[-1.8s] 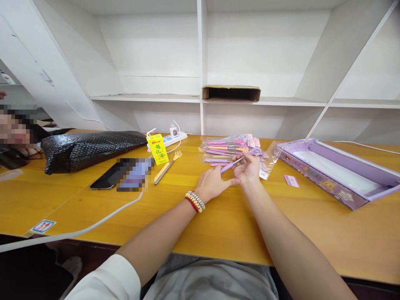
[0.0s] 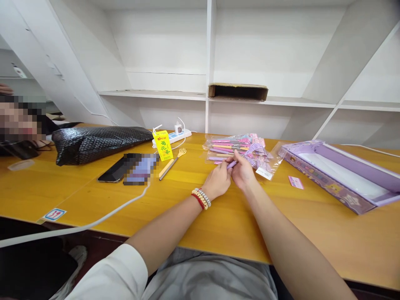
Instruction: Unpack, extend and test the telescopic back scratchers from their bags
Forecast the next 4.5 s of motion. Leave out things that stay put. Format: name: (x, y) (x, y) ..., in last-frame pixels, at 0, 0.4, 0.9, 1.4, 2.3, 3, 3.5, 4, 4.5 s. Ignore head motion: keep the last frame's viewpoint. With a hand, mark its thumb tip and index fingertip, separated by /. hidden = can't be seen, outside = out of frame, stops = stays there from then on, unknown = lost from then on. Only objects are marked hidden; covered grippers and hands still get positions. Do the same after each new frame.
purple telescopic back scratcher: (241, 159) (239, 157) (253, 155) (261, 147) (270, 154) (264, 150) (269, 151) (271, 153) (272, 153)
purple handle sleeve: (231, 166) (226, 163) (221, 165) (226, 167) (234, 173) (229, 169) (230, 171) stops
left hand: (231, 170)/(230, 165) (229, 165)/(225, 165) (226, 167)/(218, 171) (228, 168)/(227, 166) (243, 179)/(231, 173) (243, 185)/(230, 170) (242, 186)/(237, 170) (239, 181)/(231, 173) (243, 182)/(229, 178)
right hand: (235, 151)/(234, 160) (239, 150)/(232, 157) (271, 142)/(262, 150) (237, 149)/(236, 158) (238, 158)/(251, 163) (242, 153)/(245, 157) (237, 155)/(248, 166) (236, 157)/(249, 164) (243, 153)/(255, 162)

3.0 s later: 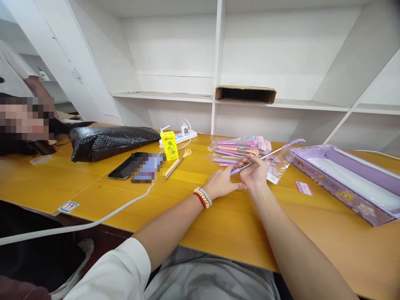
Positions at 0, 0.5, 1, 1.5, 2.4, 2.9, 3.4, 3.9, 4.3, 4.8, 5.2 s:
purple telescopic back scratcher: (271, 153) (276, 154) (278, 157) (279, 157) (281, 158) (281, 157) (288, 150) (294, 149) (313, 157) (272, 145) (292, 159)
left hand: (248, 188)/(235, 172) (247, 189)/(242, 173) (244, 184)/(236, 175) (249, 185)/(234, 180) (248, 185)/(238, 176) (249, 184)/(232, 184) (244, 177)/(236, 174) (248, 181)/(237, 180) (237, 170)/(230, 177) (238, 169)/(238, 168) (241, 173)/(231, 180)
right hand: (248, 156)/(251, 160) (243, 157)/(253, 169) (242, 159)/(255, 167) (249, 156)/(261, 165) (245, 159)/(255, 169) (251, 155)/(260, 165) (244, 158)/(251, 168) (253, 155)/(259, 167) (277, 153)/(277, 165) (254, 151)/(249, 166) (280, 152)/(264, 166)

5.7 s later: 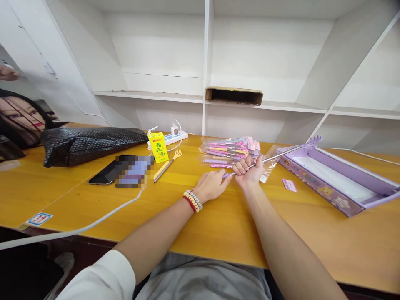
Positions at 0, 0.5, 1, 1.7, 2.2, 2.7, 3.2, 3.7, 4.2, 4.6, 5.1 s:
purple telescopic back scratcher: (276, 157) (277, 156) (265, 151) (257, 144) (251, 142) (244, 141) (244, 142) (252, 146) (251, 151) (243, 151) (217, 167)
purple handle sleeve: (225, 176) (227, 176) (226, 182) (220, 168) (215, 164) (224, 174) (222, 165) (223, 171) (213, 169) (197, 156) hidden
left hand: (231, 177)/(224, 180) (232, 177)/(227, 179) (233, 183)/(225, 185) (225, 169)/(221, 175) (222, 164)/(221, 166) (227, 171)/(223, 175) (223, 168)/(223, 169) (227, 174)/(225, 177) (211, 171)/(215, 169) (196, 162)/(196, 157) (186, 160)/(181, 164)
right hand: (263, 153)/(251, 167) (262, 154)/(251, 167) (253, 152)/(247, 167) (256, 152)/(246, 161) (249, 152)/(241, 163) (237, 155)/(234, 165) (236, 155)/(232, 165) (246, 152)/(237, 163) (248, 153)/(243, 161) (241, 156)/(236, 166) (217, 173)/(220, 179)

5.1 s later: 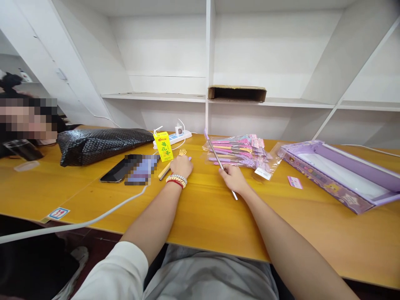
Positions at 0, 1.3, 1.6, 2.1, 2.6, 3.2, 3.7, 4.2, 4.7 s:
purple telescopic back scratcher: (221, 165) (192, 163) (194, 160) (205, 160) (210, 153) (190, 159) (186, 161) (188, 158) (184, 161)
left hand: (191, 159)/(186, 162) (168, 140)/(168, 142) (170, 143)/(171, 144) (203, 148)/(202, 146) (215, 157)/(217, 163) (191, 164)/(189, 165) (183, 163)/(182, 161) (191, 162)/(191, 161) (206, 167)/(203, 162)
right hand: (221, 170)/(224, 177) (216, 175)/(223, 183) (221, 170)/(232, 181) (216, 170)/(221, 181) (217, 166)/(215, 175) (213, 170)/(213, 175) (213, 170)/(213, 175) (213, 170)/(214, 178) (229, 167)/(229, 167)

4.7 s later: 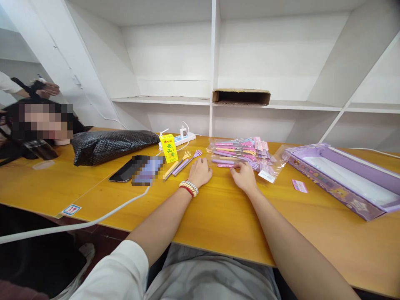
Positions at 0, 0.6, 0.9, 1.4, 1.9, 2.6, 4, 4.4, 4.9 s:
empty clear plastic bag with label: (274, 165) (274, 165) (274, 165) (274, 165) (274, 165) (277, 165) (261, 175) (247, 192) (250, 180)
purple back scratcher in clear bag: (229, 165) (229, 165) (229, 165) (233, 165) (224, 155) (221, 166) (228, 165) stops
left hand: (210, 168)/(207, 163) (222, 174)/(221, 162) stops
right hand: (232, 168)/(233, 169) (236, 172)/(241, 163) (242, 170)/(246, 159) (241, 166)/(243, 162) (235, 164)/(235, 161) (272, 164)/(271, 162) (267, 165)/(262, 169) (254, 195)/(249, 185) (263, 166)/(262, 164)

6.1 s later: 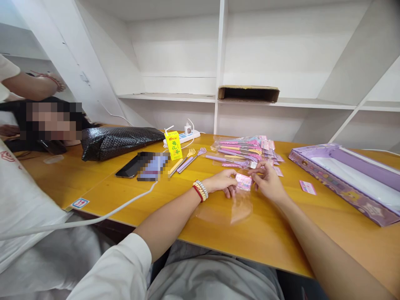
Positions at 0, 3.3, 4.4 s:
empty clear plastic bag with label: (238, 200) (247, 172) (245, 172)
left hand: (241, 186)/(239, 182) (234, 173)/(234, 161) (230, 171)/(230, 172)
right hand: (251, 175)/(255, 170) (288, 159)/(292, 162) (250, 185)/(247, 164)

